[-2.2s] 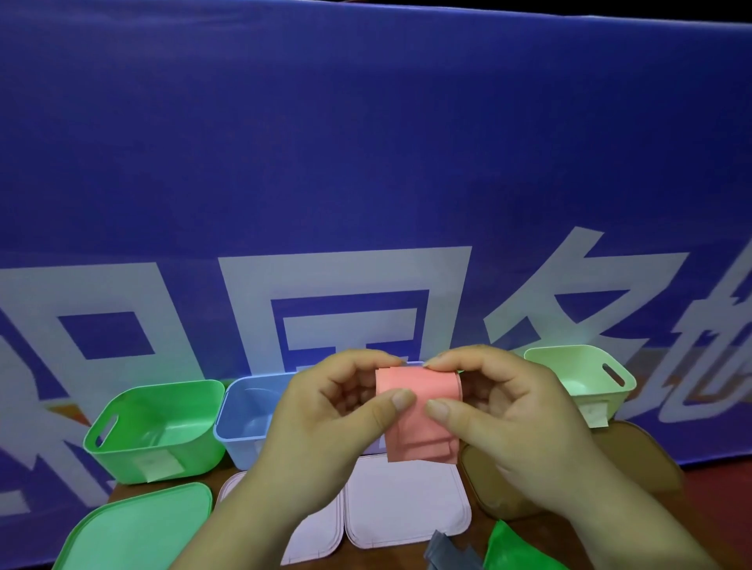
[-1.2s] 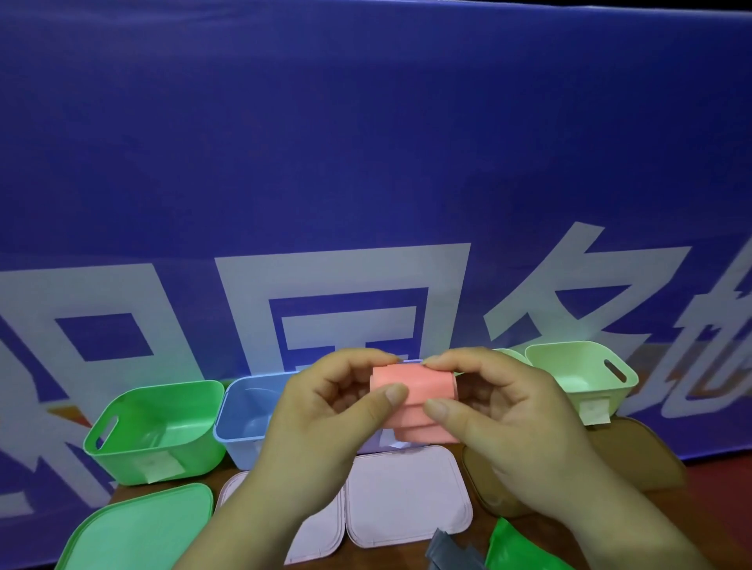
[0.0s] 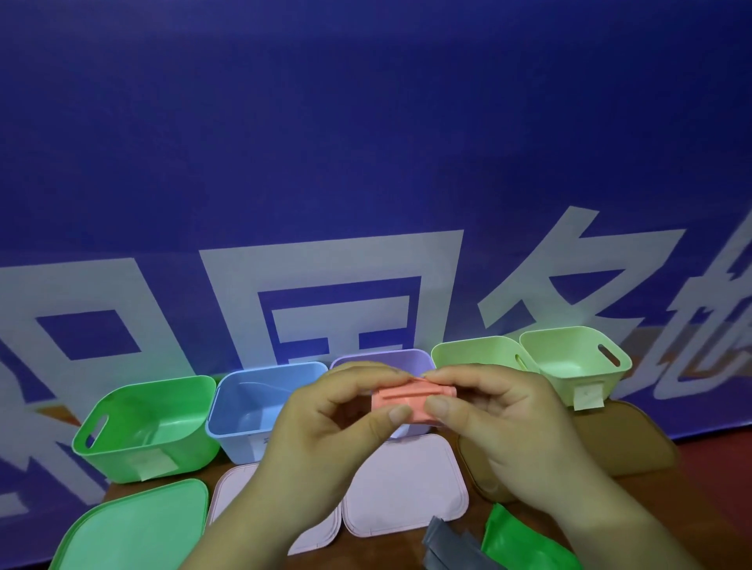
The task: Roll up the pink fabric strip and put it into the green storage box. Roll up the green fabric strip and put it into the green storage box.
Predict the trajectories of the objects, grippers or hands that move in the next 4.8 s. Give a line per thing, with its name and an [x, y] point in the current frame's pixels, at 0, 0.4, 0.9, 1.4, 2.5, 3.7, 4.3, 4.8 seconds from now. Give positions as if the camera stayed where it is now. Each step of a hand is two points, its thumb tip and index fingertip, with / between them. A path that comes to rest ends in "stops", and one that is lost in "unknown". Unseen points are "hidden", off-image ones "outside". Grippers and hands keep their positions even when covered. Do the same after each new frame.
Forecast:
pink fabric strip: [414, 401] [440, 393] [477, 370] [484, 384] [466, 387] stops
bunch of green fabric strips: [525, 545] [525, 545] [525, 545] [525, 545] [525, 545] outside [522, 544] [509, 551]
left hand: [408, 411]/[408, 378] [447, 407]/[441, 373] [486, 365]/[494, 356] [493, 380]/[487, 377] [485, 421]/[480, 397] [488, 544]/[486, 538] [483, 530]/[489, 528] [454, 516]/[463, 516]
right hand: [433, 410]/[425, 373] [460, 396]/[452, 374] [499, 374]/[499, 367] [502, 386]/[504, 378] [523, 450]/[522, 437] [513, 547]/[512, 541] [514, 517]/[511, 505] [503, 516]/[492, 508]

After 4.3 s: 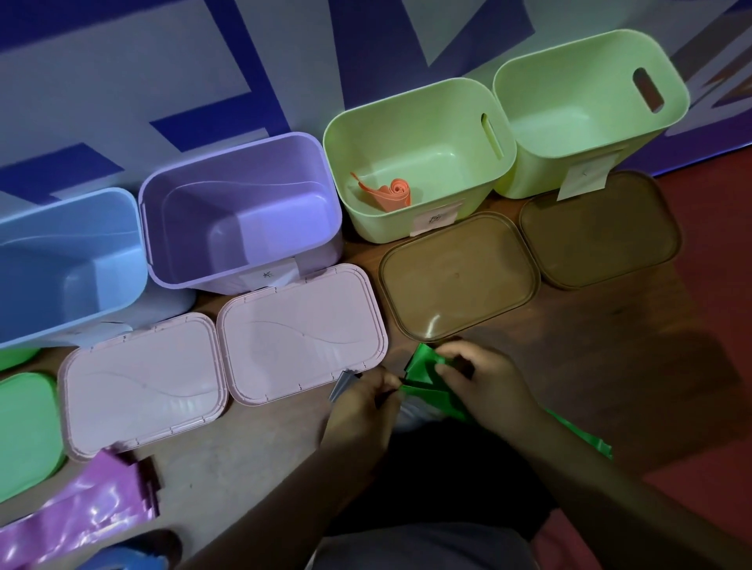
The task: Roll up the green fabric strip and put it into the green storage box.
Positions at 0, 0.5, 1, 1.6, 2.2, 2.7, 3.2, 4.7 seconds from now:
bunch of green fabric strips: [447, 394] [429, 405] [458, 416] [493, 454] [298, 527] outside outside outside
left hand: [396, 395]/[402, 398] [353, 401]/[364, 403] [342, 402]/[358, 401] [354, 445]/[358, 439] outside unknown
right hand: [440, 371]/[438, 357] [429, 363]/[417, 354] [460, 375]/[463, 371] [517, 424]/[519, 419] outside unknown

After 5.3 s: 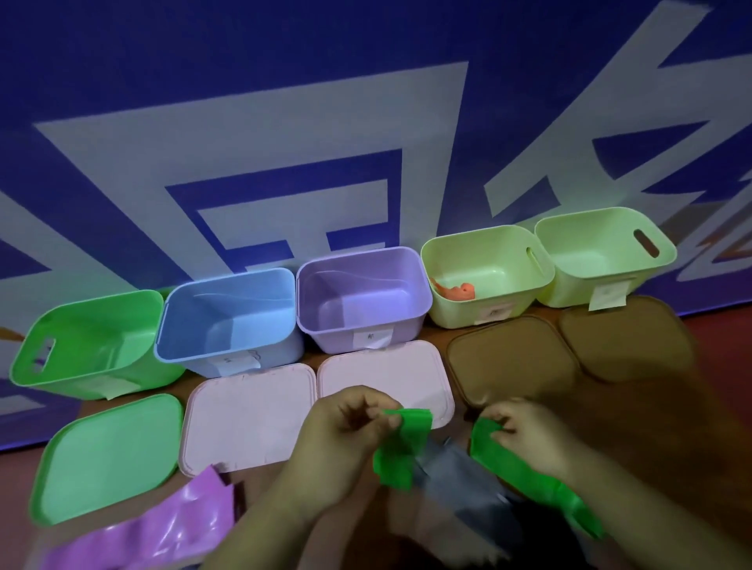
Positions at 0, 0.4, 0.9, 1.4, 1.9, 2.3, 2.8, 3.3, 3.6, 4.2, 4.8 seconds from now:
bunch of green fabric strips: [402, 447] [394, 451] [408, 451] outside outside outside [543, 528] [478, 445] [462, 440] [468, 438] [589, 484]
left hand: [393, 420]/[397, 418] [387, 423]/[391, 419] [398, 423]/[404, 418] [425, 522]/[438, 544] outside [478, 534]/[459, 503] [512, 440]/[513, 406] [449, 432]/[469, 417] [443, 430]/[454, 416] [448, 434]/[456, 409] [561, 455]/[579, 447]
right hand: [498, 442]/[484, 424] [479, 440]/[471, 432] [521, 436]/[515, 434] [532, 464]/[540, 466] outside [507, 528]/[511, 534] [557, 449]/[552, 451] [525, 412]/[521, 400] [500, 428]/[484, 415] [500, 424]/[498, 423] [627, 432]/[629, 426]

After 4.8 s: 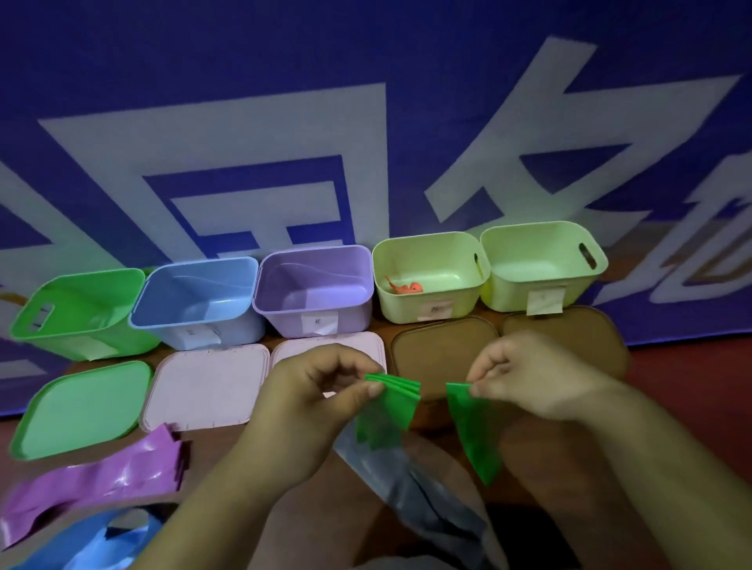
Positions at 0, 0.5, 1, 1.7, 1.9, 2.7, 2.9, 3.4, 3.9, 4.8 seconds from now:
bunch of green fabric strips: [389, 409] [427, 510] outside [520, 546] [499, 500] [448, 395] [430, 358] [324, 368] [78, 384] outside
left hand: [378, 390]/[381, 378] [430, 457]/[426, 436] [479, 514]/[459, 472] [521, 456]/[510, 421] [491, 424]/[488, 393] [401, 314]/[397, 268] [370, 295]/[360, 229] [279, 293]/[235, 212] [73, 333]/[47, 301] outside
right hand: [469, 393]/[470, 387] [462, 424]/[470, 421] [500, 507]/[512, 505] [546, 459]/[558, 472] [527, 462]/[526, 418] [440, 289]/[432, 275] [418, 269]/[413, 256] [311, 258]/[295, 241] [121, 293]/[101, 275] outside

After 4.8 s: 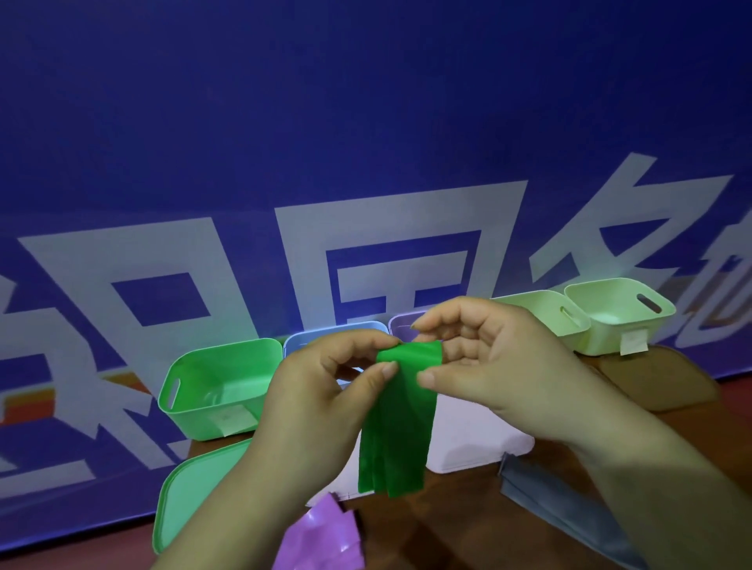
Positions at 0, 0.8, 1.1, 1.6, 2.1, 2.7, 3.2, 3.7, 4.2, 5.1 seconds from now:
bunch of green fabric strips: [399, 417] [418, 443] [438, 449] [449, 476] [439, 496] [424, 507] [382, 481] [361, 463] [385, 437] [363, 440]
left hand: [393, 367]/[406, 354] [399, 360]/[408, 344] [421, 367]/[428, 356] [440, 390]/[452, 371] [405, 390]/[432, 383] [409, 418]/[411, 372] [363, 387]/[381, 371] [352, 377]/[369, 361] [376, 400]/[381, 357] [357, 399]/[354, 373]
right hand: [422, 379]/[417, 336] [436, 362]/[439, 343] [449, 359]/[447, 345] [458, 364]/[457, 362] [445, 388]/[437, 369] [415, 365]/[420, 389] [384, 398]/[388, 379] [373, 390]/[374, 365] [394, 378]/[393, 367] [372, 409]/[371, 367]

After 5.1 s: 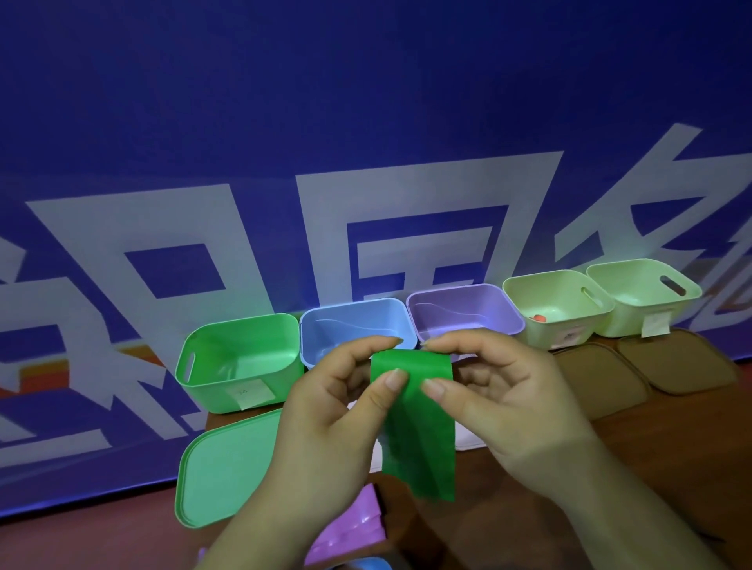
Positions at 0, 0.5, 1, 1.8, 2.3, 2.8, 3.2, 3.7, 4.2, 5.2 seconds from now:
bunch of green fabric strips: [417, 421] [415, 416] [424, 422] [421, 426] [427, 416] [424, 420] [418, 425] [423, 424] [436, 420] [439, 408]
left hand: [408, 377]/[404, 349] [411, 395]/[403, 342] [417, 387]/[417, 335] [411, 382]/[406, 342] [412, 393]/[407, 351] [416, 402]/[405, 352] [419, 390]/[407, 351] [417, 395]/[408, 346] [420, 405]/[412, 354] [426, 405]/[418, 353]
right hand: [428, 388]/[426, 344] [431, 367]/[428, 346] [441, 357]/[433, 343] [438, 384]/[433, 345] [441, 377]/[437, 351] [436, 366]/[427, 347] [434, 401]/[431, 346] [433, 391]/[435, 352] [452, 374]/[439, 348] [439, 387]/[443, 353]

